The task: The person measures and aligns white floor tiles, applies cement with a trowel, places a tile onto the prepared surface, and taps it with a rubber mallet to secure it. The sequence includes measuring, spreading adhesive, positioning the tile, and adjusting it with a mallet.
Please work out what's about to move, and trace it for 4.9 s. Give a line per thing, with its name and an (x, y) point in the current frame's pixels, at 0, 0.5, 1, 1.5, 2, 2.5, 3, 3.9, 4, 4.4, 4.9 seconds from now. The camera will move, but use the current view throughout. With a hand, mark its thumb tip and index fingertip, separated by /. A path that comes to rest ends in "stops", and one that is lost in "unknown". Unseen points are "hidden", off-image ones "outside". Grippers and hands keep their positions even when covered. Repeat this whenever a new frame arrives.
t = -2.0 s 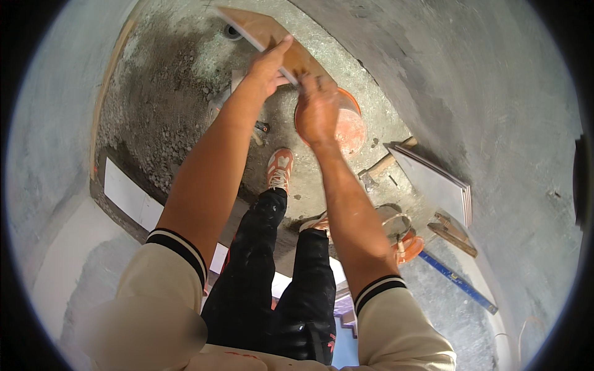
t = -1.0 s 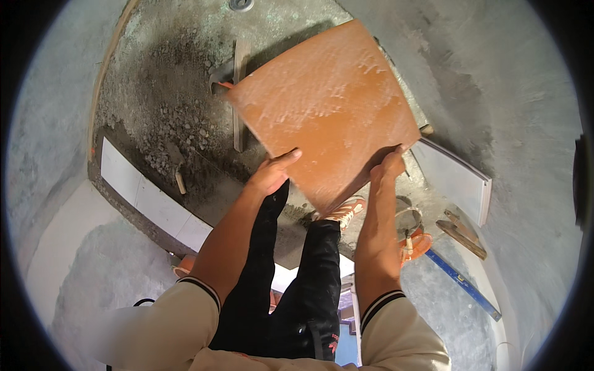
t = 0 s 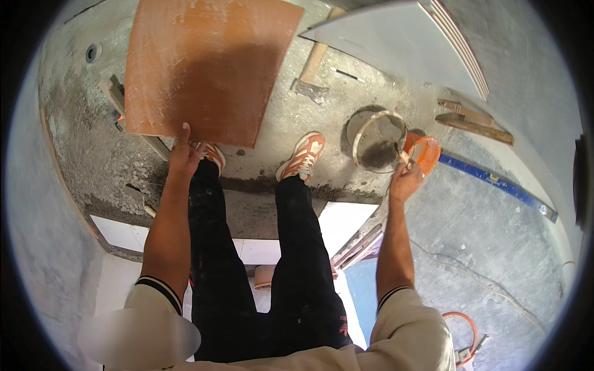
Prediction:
large tile with orange back: (206, 67) (305, 84) (289, 81) (303, 88) (331, 95) (328, 100) (318, 115) stops
wooden-handled cement trowel: (397, 151) (397, 151) (411, 150) (408, 143) (398, 134) (390, 136) (403, 141) (385, 143) (386, 147) (386, 142) (389, 136)
gray cement bucket: (378, 140) (384, 140) (397, 133) (387, 114) (387, 113) (387, 113) (387, 113) (384, 116) (384, 116) (389, 116) (384, 115)
left hand: (185, 123)/(189, 120) (190, 122)/(195, 122) (190, 124)/(195, 126) (191, 129)/(199, 130) (199, 131)/(207, 132) (195, 135)/(201, 136) (272, 162)/(269, 160) (362, 138)/(354, 114) (360, 138)/(352, 115) (365, 137)/(357, 114) (362, 134)/(356, 110)
right hand: (402, 158)/(408, 159) (388, 136)/(380, 135) (437, 148)/(432, 156) (396, 115)/(394, 115) (395, 146)/(401, 145) (390, 139)/(387, 145) (397, 157)/(403, 152) (385, 159)/(389, 158) (388, 161)/(391, 159) (390, 156)/(394, 156) (398, 153)/(399, 151)

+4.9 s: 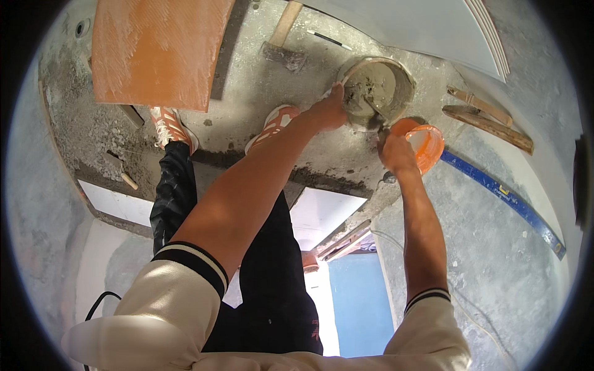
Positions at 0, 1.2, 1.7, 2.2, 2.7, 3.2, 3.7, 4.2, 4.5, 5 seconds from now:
wooden-handled cement trowel: (379, 119) (374, 107) (379, 136) (387, 136) (375, 127) (382, 122) (402, 125) (380, 131) (373, 136) (384, 133)
right hand: (388, 140)/(390, 139) (380, 114)/(385, 116) (378, 161)/(383, 149) (389, 144)/(383, 149) (373, 148)/(378, 146) (380, 133)/(379, 142) (396, 149)/(396, 156) (374, 151)/(382, 154) (370, 158)/(378, 155) (391, 142)/(398, 153)

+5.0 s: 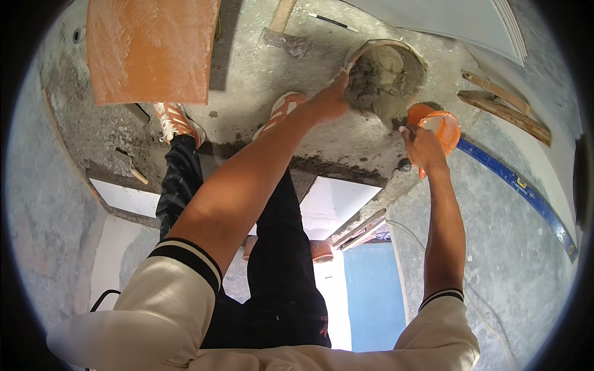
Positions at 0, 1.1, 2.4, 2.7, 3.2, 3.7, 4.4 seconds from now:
large tile with orange back: (151, 48) (151, 48) (122, 45) (128, 40) (124, 41) (108, 52) (111, 47)
wooden-handled cement trowel: (395, 119) (386, 128) (191, 68) outside (171, 19) (133, 73) outside
left hand: (339, 102)/(341, 71) (248, 123)/(254, 113) (110, 91)/(132, 81) (106, 89)/(129, 80) (112, 88)/(134, 83) (101, 91)/(117, 83) (110, 85)/(121, 82)
right hand: (403, 128)/(411, 140) (383, 151)/(384, 162) (196, 91)/(213, 97) (187, 18)/(214, 18) (176, 24)/(179, 42) (137, 93)/(152, 74) (170, 13)/(204, 6)

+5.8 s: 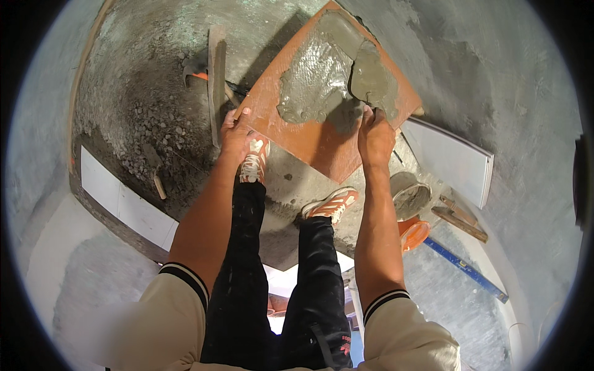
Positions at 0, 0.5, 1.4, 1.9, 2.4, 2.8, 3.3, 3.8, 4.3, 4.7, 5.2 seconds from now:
wooden-handled cement trowel: (368, 85) (394, 123) (371, 59) (420, 128) (362, 75) (319, 104) (376, 128) (397, 131) (407, 137) (345, 162) (317, 82)
left hand: (248, 107)/(248, 109) (243, 108)/(240, 108) (245, 110)/(242, 111) (242, 108)/(241, 108) (246, 108)/(244, 108) (242, 108)/(243, 108) (235, 109)/(240, 110) (228, 107)/(237, 108) (228, 108)/(237, 108) (232, 109)/(242, 110) (238, 113)/(243, 114)
right hand: (367, 108)/(371, 119) (396, 147)/(391, 150) (384, 70)/(386, 88) (424, 144)/(420, 154) (374, 95)/(370, 107) (338, 128)/(343, 127) (370, 150)/(375, 148) (393, 158)/(394, 155) (413, 161)/(400, 171) (369, 183)/(364, 189) (339, 102)/(335, 115)

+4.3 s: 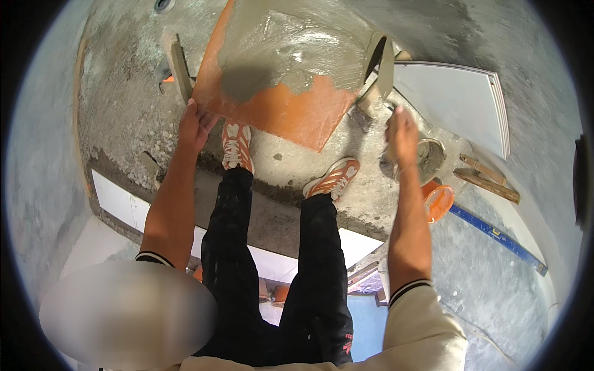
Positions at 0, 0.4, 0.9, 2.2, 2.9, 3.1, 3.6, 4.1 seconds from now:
large tile with orange back: (283, 61) (287, 62) (279, 64) (280, 67) (277, 67) (273, 66) (266, 68) (278, 69)
wooden-handled cement trowel: (386, 80) (317, 124) (249, 46) (304, 137) (271, 137) (248, 110) (258, 134) (322, 121)
left hand: (192, 101)/(203, 98) (195, 100)/(207, 99) (199, 102)/(211, 103) (191, 105)/(211, 106) (195, 101)/(211, 103) (189, 104)/(212, 103) (178, 113)/(211, 103) (180, 115)/(207, 107)
right hand: (400, 106)/(390, 123) (349, 141)/(349, 151) (273, 56)/(280, 73) (326, 157)/(332, 147) (297, 150)/(299, 139) (273, 129)/(278, 117) (284, 145)/(285, 132) (314, 159)/(324, 151)

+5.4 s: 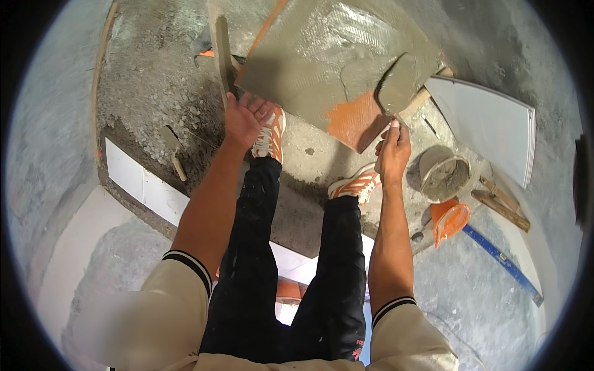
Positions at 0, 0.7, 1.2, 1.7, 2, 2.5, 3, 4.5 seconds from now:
large tile with orange back: (339, 59) (338, 61) (335, 70) (341, 68) (340, 68) (340, 72) (335, 75) (337, 79)
wooden-handled cement trowel: (396, 95) (337, 135) (410, 143) (367, 139) (368, 118) (401, 96) (391, 126) (359, 183)
left hand: (228, 92)/(254, 91) (237, 88)/(264, 87) (237, 80)/(259, 80) (243, 80)/(263, 79) (241, 81)/(263, 79) (242, 80)/(266, 80) (236, 77)/(259, 78) (239, 79)/(264, 81)
right hand: (388, 122)/(383, 124) (365, 155)/(366, 152) (424, 165)/(421, 164) (387, 160)/(387, 168) (381, 148)/(377, 152) (416, 123)/(409, 135) (411, 152)/(411, 148) (366, 203)/(366, 201)

